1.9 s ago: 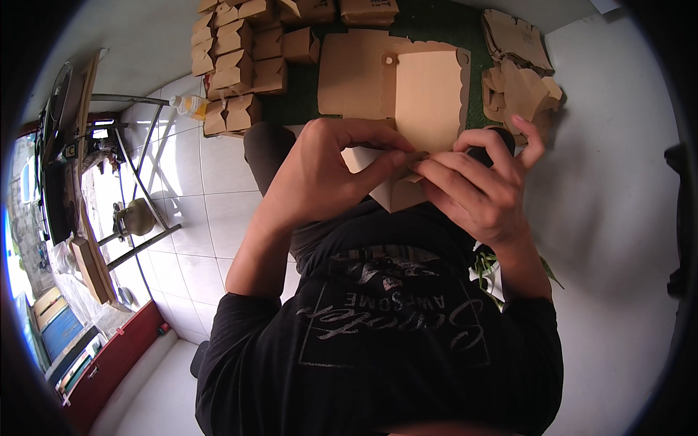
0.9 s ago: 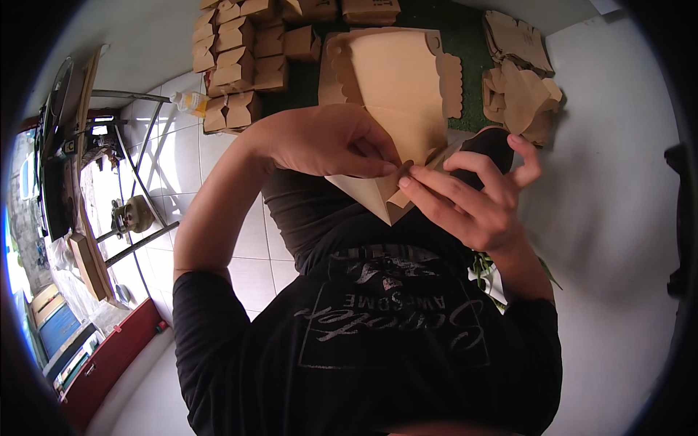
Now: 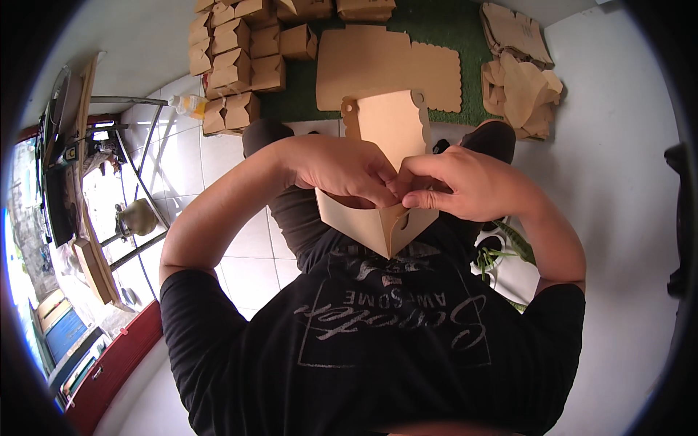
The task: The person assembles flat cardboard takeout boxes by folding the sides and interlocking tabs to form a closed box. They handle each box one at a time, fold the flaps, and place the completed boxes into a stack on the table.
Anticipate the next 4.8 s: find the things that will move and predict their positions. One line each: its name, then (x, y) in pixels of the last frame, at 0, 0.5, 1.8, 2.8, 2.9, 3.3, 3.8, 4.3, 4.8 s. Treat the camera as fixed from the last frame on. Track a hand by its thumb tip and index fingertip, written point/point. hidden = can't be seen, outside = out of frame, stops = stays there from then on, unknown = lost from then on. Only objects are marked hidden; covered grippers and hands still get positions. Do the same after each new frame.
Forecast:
large brown cardboard takeout box: (384, 174) (372, 109) (388, 46) (421, 43) (427, 43) (434, 39) (436, 36) (445, 37) (431, 31)
left hand: (393, 211)/(382, 217) (371, 152)/(367, 150) (365, 91)/(370, 92) (366, 96)/(373, 79) (364, 95)/(371, 80) (362, 91)/(372, 82) (366, 89)/(375, 82) (373, 88)/(374, 80) (382, 92)/(383, 78)
right hand: (407, 204)/(406, 194) (384, 155)/(384, 148) (389, 119)/(388, 99) (396, 100)/(402, 86) (394, 101)/(400, 87) (391, 103)/(401, 92) (397, 99)/(400, 89) (400, 97)/(398, 81) (404, 95)/(401, 87)

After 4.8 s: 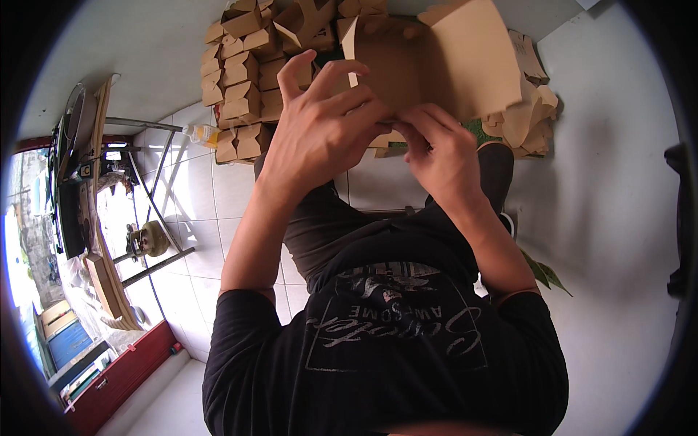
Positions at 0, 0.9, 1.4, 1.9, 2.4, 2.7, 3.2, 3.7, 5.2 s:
large brown cardboard takeout box: (423, 65) (412, 77) (407, 66) (384, 80) (373, 87) (382, 91) (376, 90) stops
left hand: (381, 126)/(382, 113) (376, 122)/(381, 116) (341, 87)/(318, 55) (314, 111)/(363, 97) (325, 132)/(353, 105) (338, 140)/(359, 110) (324, 120)/(373, 100) (339, 127)/(370, 107) (340, 136)/(363, 107)
right hand: (402, 127)/(399, 120) (414, 130)/(407, 120) (418, 127)/(411, 114) (391, 153)/(389, 140) (460, 134)/(461, 108) (435, 132)/(437, 97) (418, 131)/(430, 92) (430, 122)/(441, 81) (430, 116)/(459, 66)

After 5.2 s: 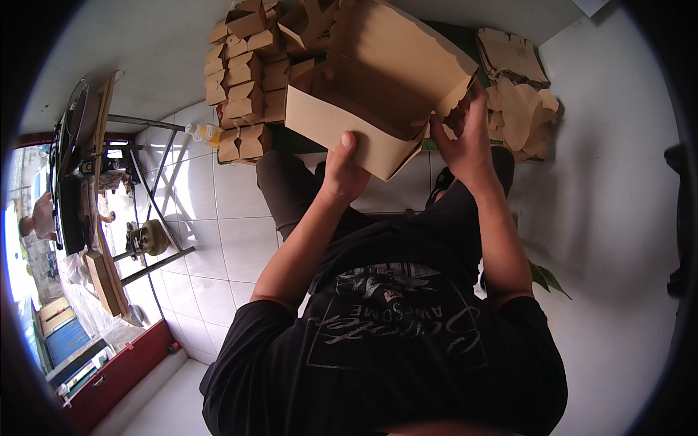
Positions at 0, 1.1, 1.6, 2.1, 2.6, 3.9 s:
large brown cardboard takeout box: (380, 89) (403, 107) (401, 107) (377, 118) (367, 113) (380, 113)
left hand: (343, 137)/(365, 108) (382, 166)/(383, 128) (377, 158)/(380, 124) (378, 137)/(378, 113) (366, 124)/(370, 103) (350, 110)/(315, 82)
right hand: (431, 119)/(460, 69) (458, 88)/(465, 80) (462, 90)/(463, 83) (414, 148)/(424, 83) (410, 163)/(409, 89) (429, 136)/(419, 80)

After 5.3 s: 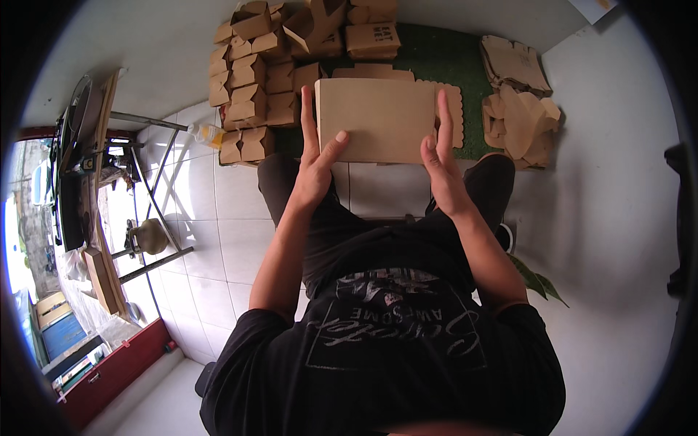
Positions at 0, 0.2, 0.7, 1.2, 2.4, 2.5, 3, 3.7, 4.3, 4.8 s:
large brown cardboard takeout box: (376, 120) (381, 124) (366, 140) (416, 92) (444, 54) (445, 53) (435, 53) (424, 39) stops
left hand: (342, 129)/(311, 91) (333, 134)/(319, 99) (324, 116)/(321, 100) (395, 93)/(372, 76) (420, 65)/(400, 49) (420, 63)/(402, 48) (391, 58)/(384, 58) (418, 57)/(401, 38) (417, 63)/(399, 43) (417, 77)/(403, 58)
right hand: (424, 140)/(447, 93) (423, 135)/(438, 101) (407, 146)/(407, 117) (444, 103)/(443, 96) (463, 72)/(466, 70) (463, 71)/(466, 69) (458, 65)/(460, 64) (439, 51)/(447, 51) (434, 54)/(447, 48) (440, 68)/(459, 62)

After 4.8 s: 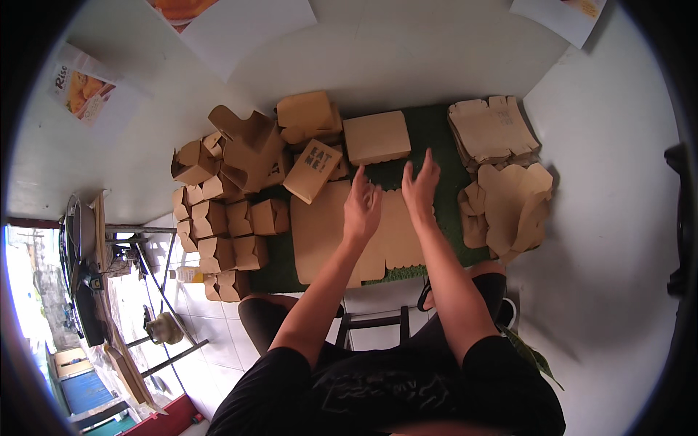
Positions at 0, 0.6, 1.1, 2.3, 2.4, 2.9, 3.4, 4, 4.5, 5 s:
left hand: (378, 189)/(360, 166) (362, 284)/(365, 251) (355, 284)/(361, 257) (347, 273)/(351, 270) (347, 271)/(351, 268) (352, 290)/(357, 285) (395, 243)/(397, 216) (416, 239)/(416, 213) (416, 242)/(416, 213) (418, 244)/(415, 213)
right hand: (406, 162)/(427, 147) (400, 248)/(410, 222) (381, 268)/(376, 257) (424, 231)/(439, 220) (431, 230)/(445, 222) (426, 221)/(433, 214) (422, 218)/(432, 212) (421, 220)/(428, 209) (422, 220)/(423, 198) (414, 223)/(422, 199)

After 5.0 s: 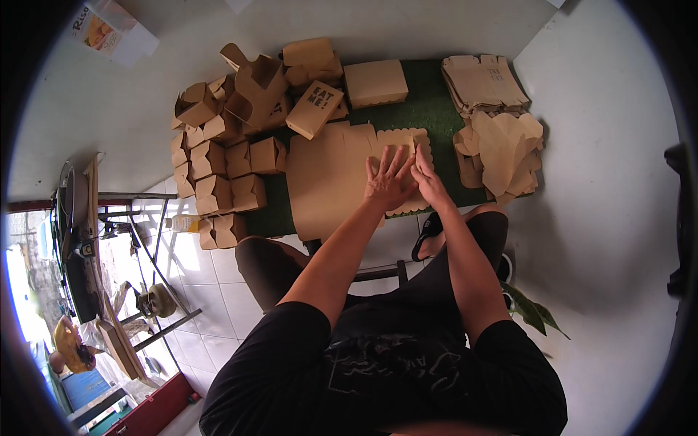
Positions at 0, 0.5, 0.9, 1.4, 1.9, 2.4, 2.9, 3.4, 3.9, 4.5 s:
left hand: (416, 187)/(411, 158) (412, 188)/(410, 156) (413, 186)/(407, 151) (416, 183)/(407, 151) (414, 189)/(406, 153) (411, 194)/(405, 156) (408, 196)/(404, 157) (402, 189)/(399, 156) (386, 160)/(384, 137) (389, 164)/(378, 134)
right hand: (411, 164)/(418, 143) (396, 170)/(409, 146) (391, 171)/(404, 148) (419, 173)/(416, 146) (423, 183)/(414, 159) (415, 205)/(412, 180) (421, 219)/(415, 198) (406, 158)/(420, 139) (421, 155)/(413, 131) (409, 159)/(398, 136)

